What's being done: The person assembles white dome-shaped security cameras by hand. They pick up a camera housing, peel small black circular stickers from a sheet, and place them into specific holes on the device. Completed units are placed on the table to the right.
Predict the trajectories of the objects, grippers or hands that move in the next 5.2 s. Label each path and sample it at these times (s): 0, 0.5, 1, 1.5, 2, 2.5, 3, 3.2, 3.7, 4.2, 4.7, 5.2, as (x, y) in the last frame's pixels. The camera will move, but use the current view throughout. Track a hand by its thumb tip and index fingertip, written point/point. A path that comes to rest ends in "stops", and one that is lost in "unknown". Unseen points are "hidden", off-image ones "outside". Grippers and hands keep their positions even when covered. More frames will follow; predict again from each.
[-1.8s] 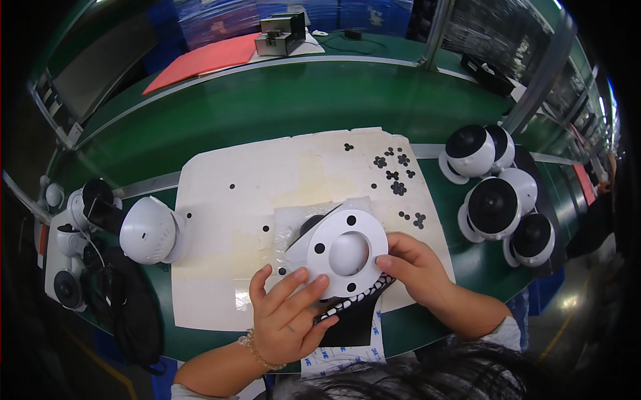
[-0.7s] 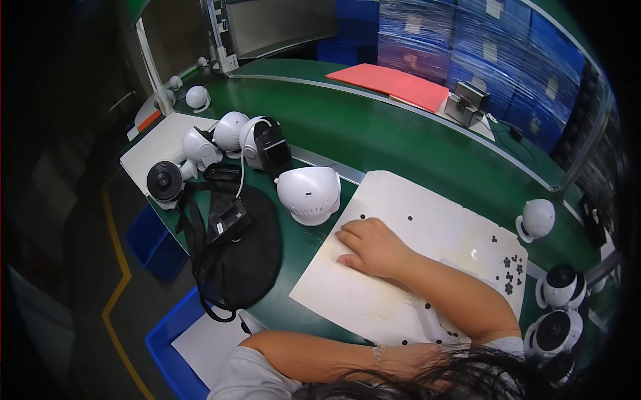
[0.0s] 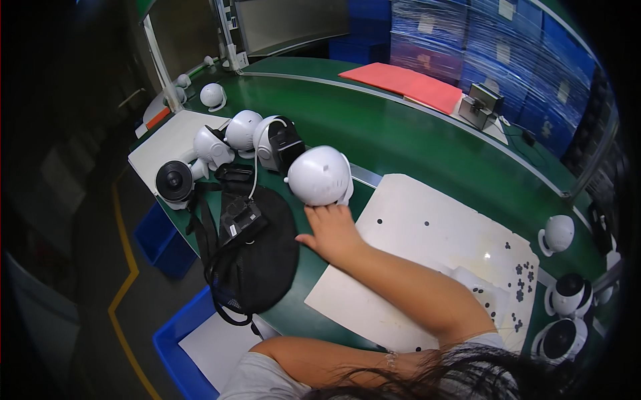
white dome security camera: (320, 177) (477, 266) (490, 311) stops
sheet of black round stickers: (465, 372) (464, 379) (461, 355) (463, 355) (463, 351) (476, 355) (456, 359) stops
left hand: (444, 393)/(457, 385) (439, 382)/(466, 379) (446, 351)/(460, 338) (446, 348)/(448, 338) (445, 343)/(442, 336) (443, 352)/(453, 343) (428, 359)/(449, 352) (428, 359)/(449, 351) (427, 359)/(451, 351) (430, 359)/(454, 353) stops
right hand: (300, 237)/(306, 211) (513, 249)/(506, 238) (513, 334)/(538, 313) (485, 359)/(499, 345) (498, 358)/(505, 350) (489, 372)/(512, 371) (520, 310)/(544, 275) (519, 312)/(545, 279) (519, 315)/(544, 289) (502, 315)/(527, 288) (490, 346)/(491, 343) (483, 352)/(489, 343)

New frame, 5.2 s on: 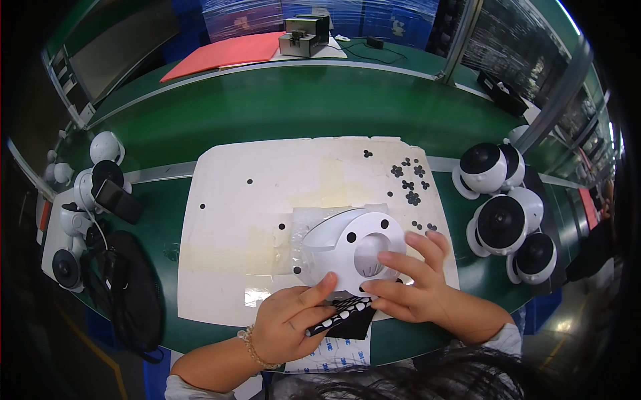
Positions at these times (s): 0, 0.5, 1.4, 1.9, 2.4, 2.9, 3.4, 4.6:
white dome security camera: (351, 251) (357, 249) (358, 248) (371, 141) (503, 130) stops
white dome security camera: (482, 169) (482, 169) (482, 169) (482, 169) (482, 169) (458, 177) (352, 246) (356, 242)
sheet of black round stickers: (346, 318) (346, 316) (351, 311) (362, 315) (362, 316) (360, 317) (347, 315) (337, 306)
left hand: (321, 322)/(328, 311) (319, 320)/(327, 309) (319, 318)/(325, 307) (322, 331)/(342, 318) (325, 333)/(341, 320) (338, 333)/(351, 313) (320, 320)/(325, 302) (317, 314)/(302, 310)
right hand: (376, 295)/(374, 284) (379, 313)/(379, 311) (402, 273)/(407, 249) (404, 145)/(396, 142) (384, 171)/(395, 155) (458, 178)/(464, 169) (380, 217)/(380, 196) (394, 293)/(405, 273)

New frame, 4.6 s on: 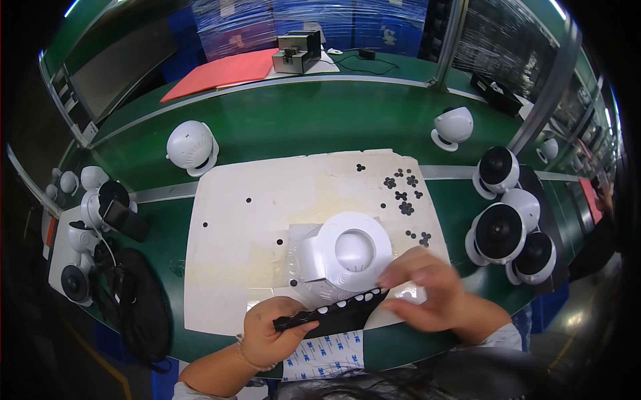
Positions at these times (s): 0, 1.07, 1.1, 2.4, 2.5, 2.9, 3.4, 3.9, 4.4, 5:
sheet of black round stickers: (334, 315) (349, 318) (349, 318) (343, 322) (343, 322) (345, 321) (347, 319) stops
left hand: (314, 323)/(300, 319) (316, 330)/(323, 323) (316, 330)/(323, 323) (318, 325)/(327, 319) (320, 325)/(327, 319) unknown
right hand: (384, 302)/(388, 282) (384, 245)/(390, 193) (384, 247)/(389, 199) (370, 300)/(366, 293) (369, 298)/(365, 294) (366, 297)/(363, 293) (373, 309)/(371, 298) (382, 312)/(388, 297) (388, 296)/(391, 292) (389, 283)/(388, 273)

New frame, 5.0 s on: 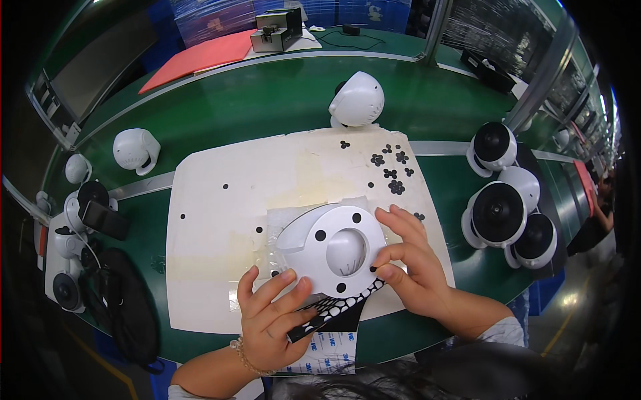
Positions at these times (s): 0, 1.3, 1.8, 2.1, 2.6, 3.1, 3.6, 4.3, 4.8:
white dome security camera: (330, 250) (485, 107) stops
white dome security camera: (356, 100) (412, 96) (334, 239) (322, 252) (325, 247) (325, 247) (327, 257) stops
sheet of black round stickers: (338, 311) (346, 314) (347, 319) (338, 315) (314, 324) (335, 310) (341, 314) (341, 314) (338, 319)
left hand: (308, 321)/(309, 314) (322, 334)/(326, 310) (317, 337)/(326, 319) (315, 333)/(315, 313) (310, 326)/(306, 309) (307, 326)/(310, 309) (303, 330)/(313, 319) stops
right hand: (379, 273)/(378, 262) (390, 123)/(402, 118) (372, 203)/(365, 199) (355, 274)/(358, 235) (342, 329)/(324, 327) (342, 368)/(323, 383) (371, 224)/(373, 158) (372, 226)/(376, 168) (360, 239)/(357, 185)

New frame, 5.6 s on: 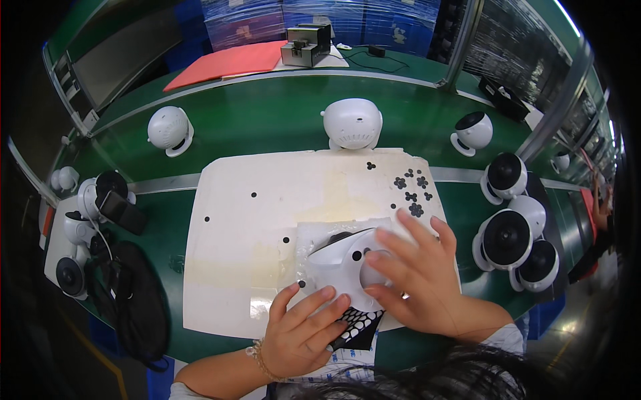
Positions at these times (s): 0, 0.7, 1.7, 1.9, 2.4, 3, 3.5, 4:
white dome security camera: (352, 268) (357, 268) (365, 267) (363, 268) (365, 268) (380, 244) (378, 114) (451, 123)
white dome security camera: (353, 124) (353, 124) (353, 124) (353, 124) (353, 124) (353, 124) (353, 124) (472, 135)
sheet of black round stickers: (358, 328) (358, 328) (364, 325) (361, 325) (362, 325) (366, 322) (368, 322) (371, 323)
left hand: (328, 337)/(340, 328) (331, 334)/(343, 325) (331, 331)/(340, 322) (327, 332)/(337, 324) (326, 333)/(337, 323) (329, 338)/(341, 326) (330, 341)/(343, 324) (341, 344)/(356, 319)
right hand: (382, 280)/(373, 264) (378, 306)/(376, 301) (404, 287)/(403, 281) (403, 290)/(401, 283) (403, 290)/(401, 284) (410, 232)/(402, 224) (375, 150)/(377, 151) (452, 150)/(459, 143)

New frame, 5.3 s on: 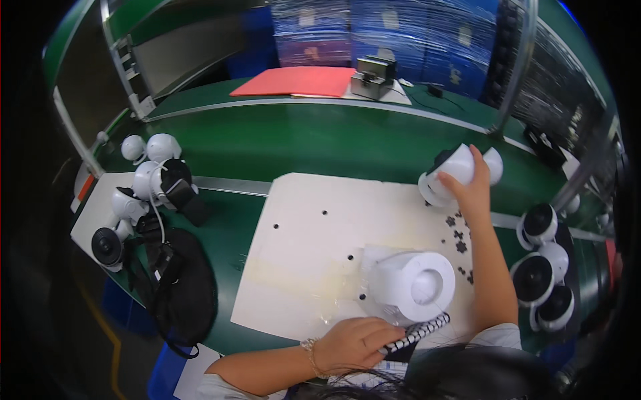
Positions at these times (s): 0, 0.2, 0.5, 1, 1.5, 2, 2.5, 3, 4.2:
white dome security camera: (450, 174) (484, 221) (511, 245) stops
sheet of black round stickers: (414, 336) (410, 334) (407, 334) (398, 332) (396, 331) (399, 334) (399, 333) (400, 339) (397, 339)
left hand: (380, 350)/(402, 330) (380, 347)/(399, 328) (385, 342)/(388, 328) (380, 330)/(371, 311) (373, 334)/(370, 325) (373, 338)/(377, 327) (368, 340)/(386, 328) (368, 345)/(387, 337) (368, 345)/(388, 334)
right hand: (443, 178)/(471, 149) (479, 227)/(508, 197) (501, 251)/(525, 227) (427, 331)/(435, 304) (448, 324)/(452, 318) (434, 338)/(443, 327) (451, 286)/(477, 249) (450, 279)/(463, 239) (432, 311)/(433, 304)

